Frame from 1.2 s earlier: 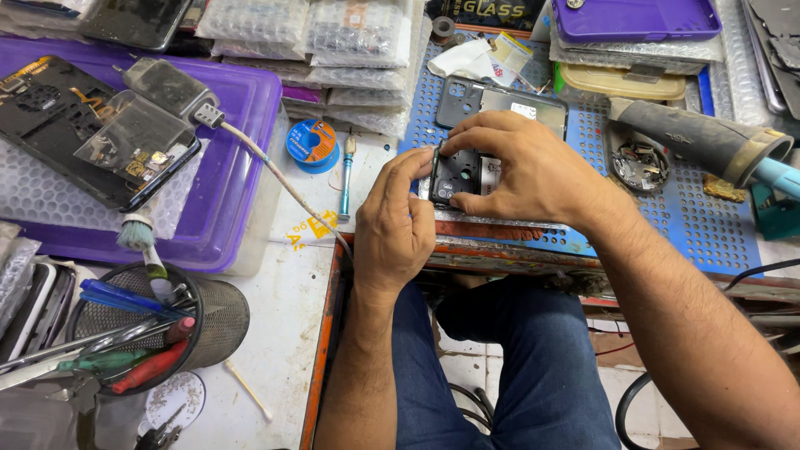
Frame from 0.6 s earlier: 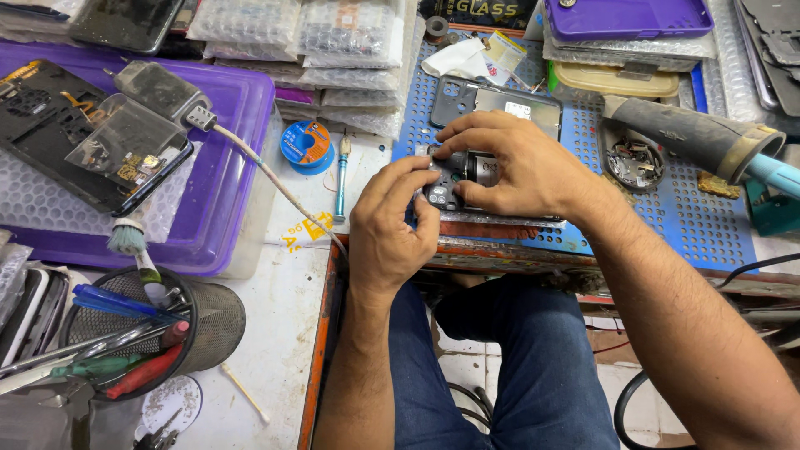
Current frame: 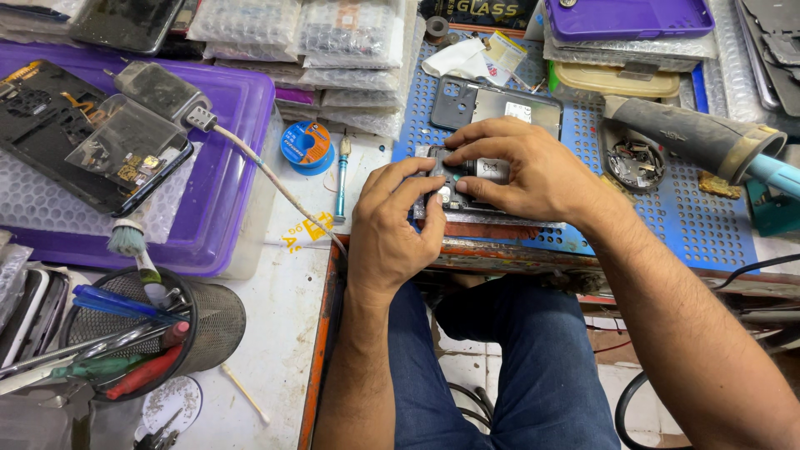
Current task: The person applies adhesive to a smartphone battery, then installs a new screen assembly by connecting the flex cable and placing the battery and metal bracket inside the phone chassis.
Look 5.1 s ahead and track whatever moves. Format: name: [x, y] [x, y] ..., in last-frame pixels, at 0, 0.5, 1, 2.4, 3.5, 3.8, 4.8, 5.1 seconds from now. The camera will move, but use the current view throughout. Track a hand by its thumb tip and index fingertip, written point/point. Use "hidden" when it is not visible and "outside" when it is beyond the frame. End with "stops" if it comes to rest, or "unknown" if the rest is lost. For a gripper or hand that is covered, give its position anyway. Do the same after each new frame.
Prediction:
silver metal bracket plate: [518, 112] [518, 112] [518, 112] [553, 73] [525, 166] [514, 185] [447, 182] [447, 182]
left hand: [435, 197]/[440, 178] [434, 202]/[438, 182] [435, 203]/[439, 184] [426, 193]/[423, 156] [443, 199]/[437, 154] [444, 198]/[444, 171] [470, 211]/[461, 182] [453, 213]/[432, 159]
right hand: [461, 188]/[449, 161] [460, 217]/[451, 171] [494, 177]/[477, 136] [545, 24]/[575, 14] [523, 218]/[502, 158] [514, 229]/[497, 177] [500, 208]/[484, 168] [399, 211]/[370, 193]

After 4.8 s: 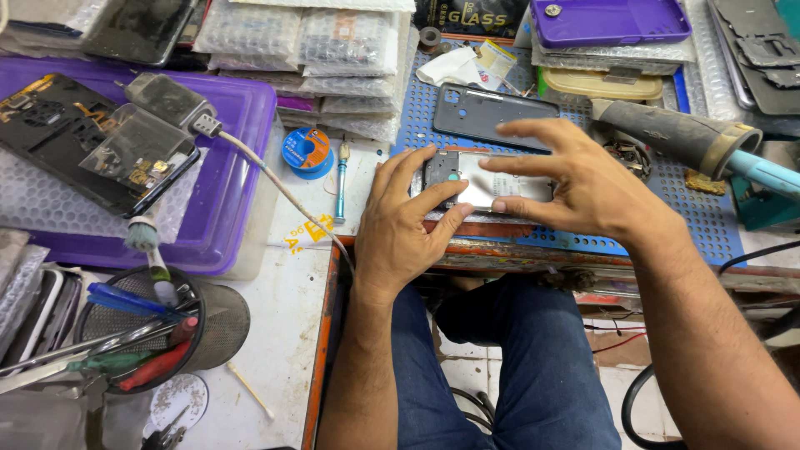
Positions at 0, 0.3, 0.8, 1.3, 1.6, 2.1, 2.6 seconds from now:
blue precision screwdriver: [341, 183] [341, 183] [314, 142] [469, 109] [467, 112] [463, 113] [436, 116]
left hand: [471, 209]/[462, 181] [455, 212]/[434, 160] [469, 222]/[420, 153] [450, 183]/[423, 147] [451, 184]/[427, 152] [452, 184]/[422, 147] [449, 182]/[414, 146]
right hand: [501, 206]/[485, 168] [403, 210]/[375, 192] [352, 162]/[340, 138] [474, 113]/[509, 75] [472, 114]/[502, 73] [465, 116]/[493, 78] [435, 141]/[463, 86]

